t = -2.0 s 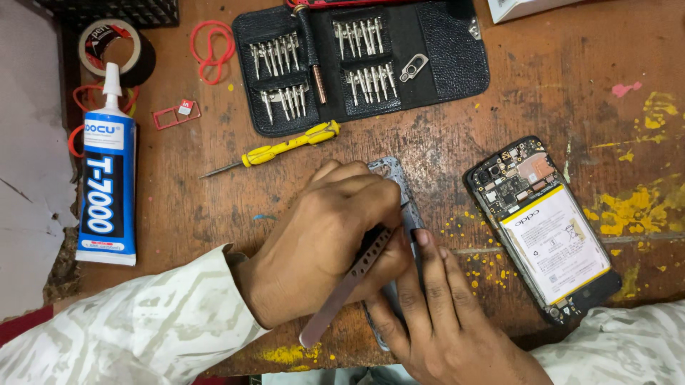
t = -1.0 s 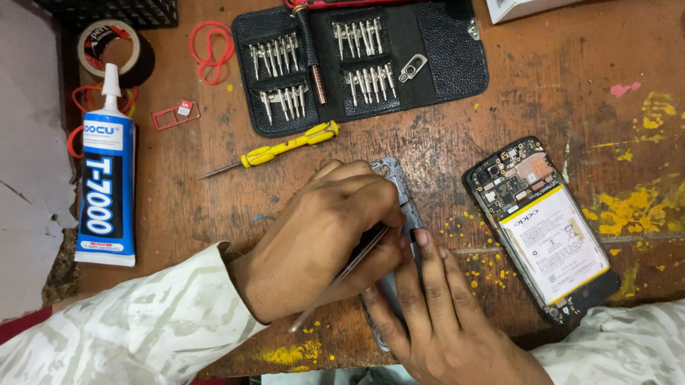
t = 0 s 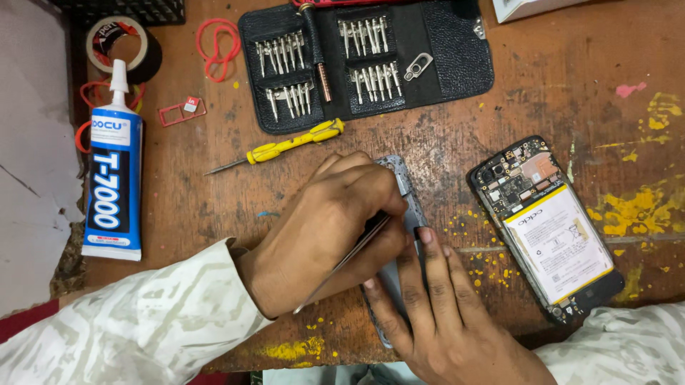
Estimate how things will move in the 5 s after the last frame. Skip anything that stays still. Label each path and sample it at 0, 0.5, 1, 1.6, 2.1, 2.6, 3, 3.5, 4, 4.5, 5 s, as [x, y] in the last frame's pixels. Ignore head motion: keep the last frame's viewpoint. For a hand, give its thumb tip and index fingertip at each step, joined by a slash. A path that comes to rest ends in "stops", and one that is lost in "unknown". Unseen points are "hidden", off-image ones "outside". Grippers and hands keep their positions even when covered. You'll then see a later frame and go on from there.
metal tweezers: [353, 252] [352, 253] [351, 251] [353, 252] [356, 252] [374, 228] [372, 245] [370, 220] [385, 232] [385, 220] [385, 204]
grey-blue phone back cover: [398, 252] [397, 251] [397, 250] [396, 251] [395, 252] [395, 256] [388, 270] [385, 269] [386, 268] stops
left hand: [396, 235]/[393, 217] [394, 241]/[390, 220] [392, 237]/[388, 217] [394, 235]/[390, 215] [397, 235]/[390, 220] [397, 226]/[419, 185] [390, 240]/[391, 226] [374, 214]/[374, 198] [398, 225]/[397, 208] [394, 211]/[388, 199] [398, 206]/[386, 184]
right hand: [399, 320]/[379, 267] [399, 320]/[380, 265] [399, 318]/[382, 265] [398, 319]/[379, 265] [399, 319]/[382, 266] [398, 315]/[378, 265] [388, 334]/[366, 291] [395, 329]/[369, 293] [393, 328]/[372, 293] [395, 325]/[372, 288] [400, 327]/[368, 284]

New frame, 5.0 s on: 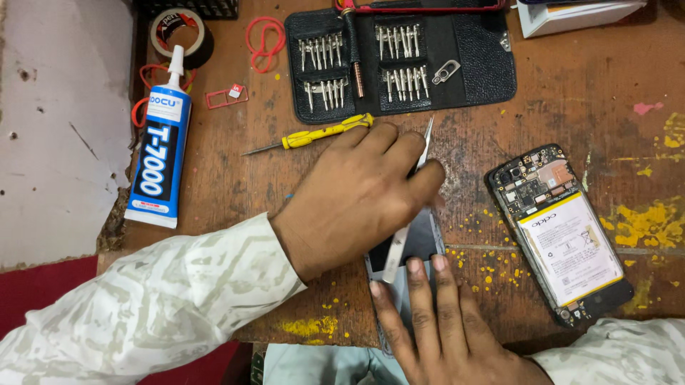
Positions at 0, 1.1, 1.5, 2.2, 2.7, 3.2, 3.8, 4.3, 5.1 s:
metal tweezers: [410, 200] [390, 185] [406, 180] [401, 166] [386, 234] [380, 226] [371, 225] [379, 218] [378, 223]
left hand: [422, 203]/[413, 182] [424, 211]/[434, 158] [425, 213]/[435, 160] [420, 185]/[433, 147] [431, 205]/[448, 177] [420, 220]/[419, 203] [421, 212]/[397, 197] [425, 215]/[410, 201] [425, 213]/[407, 201]
right hand: [413, 320]/[386, 278] [423, 315]/[388, 279] [423, 313]/[385, 276] [428, 312]/[387, 278] [400, 322]/[383, 277] [400, 321]/[414, 271] [390, 318]/[409, 246] [397, 319]/[411, 254] [389, 311]/[406, 245]

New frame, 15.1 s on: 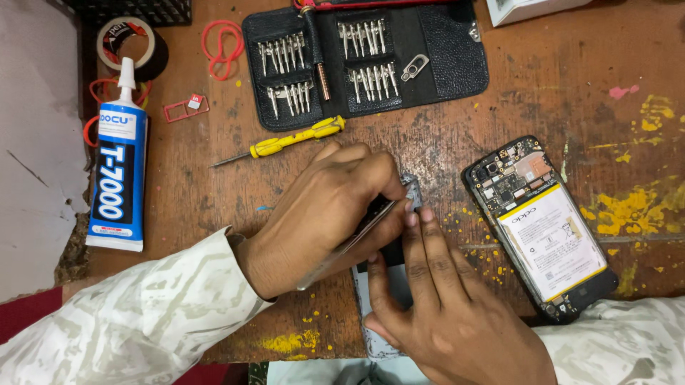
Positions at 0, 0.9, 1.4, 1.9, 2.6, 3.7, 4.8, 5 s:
left hand: [399, 217]/[390, 199] [394, 218]/[380, 204] [390, 219]/[372, 208] [395, 220]/[378, 204] stops
right hand: [368, 319]/[388, 251] [371, 318]/[383, 247] [369, 319]/[388, 234] stops

